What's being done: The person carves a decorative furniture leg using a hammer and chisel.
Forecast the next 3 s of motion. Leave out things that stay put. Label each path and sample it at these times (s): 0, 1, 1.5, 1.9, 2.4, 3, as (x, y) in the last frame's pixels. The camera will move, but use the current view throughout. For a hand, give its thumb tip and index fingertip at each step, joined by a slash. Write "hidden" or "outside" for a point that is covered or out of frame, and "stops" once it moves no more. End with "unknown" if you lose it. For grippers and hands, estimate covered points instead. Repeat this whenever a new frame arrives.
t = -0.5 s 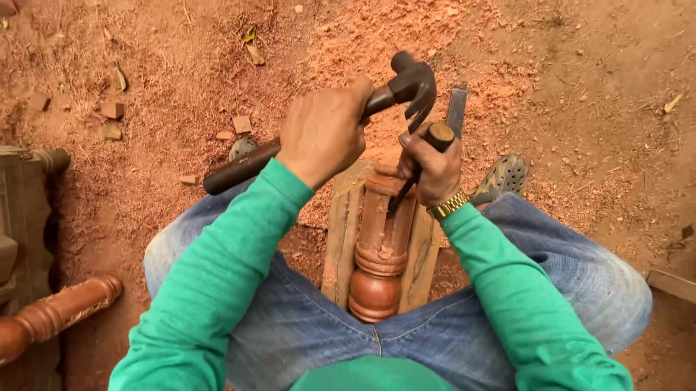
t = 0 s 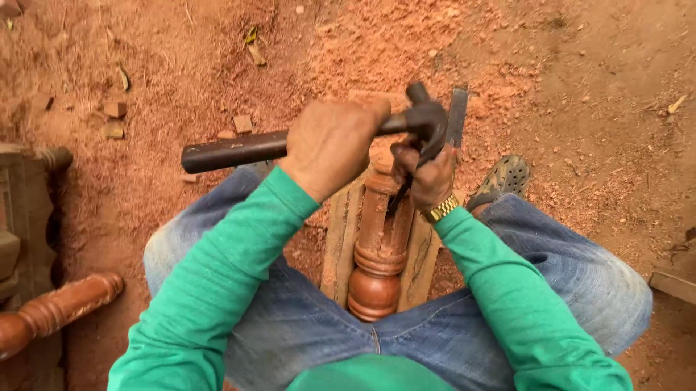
claw hammer with dark handle: (315, 139) (312, 143) (302, 131) (314, 116) (313, 150) (304, 154)
dark chisel with round wooden handle: (415, 172) (406, 185) (406, 193) (408, 179) (402, 193) (406, 196)
left hand: (361, 119)/(367, 119) (354, 130)/(362, 129) (336, 110)/(340, 110) (343, 95)/(340, 96) (360, 141)/(363, 143) (343, 141)/(350, 136)
right hand: (396, 145)/(399, 148) (389, 149)/(397, 158) (381, 176)/(389, 183) (390, 148)/(398, 158) (379, 159)/(386, 151) (389, 167)/(398, 179)

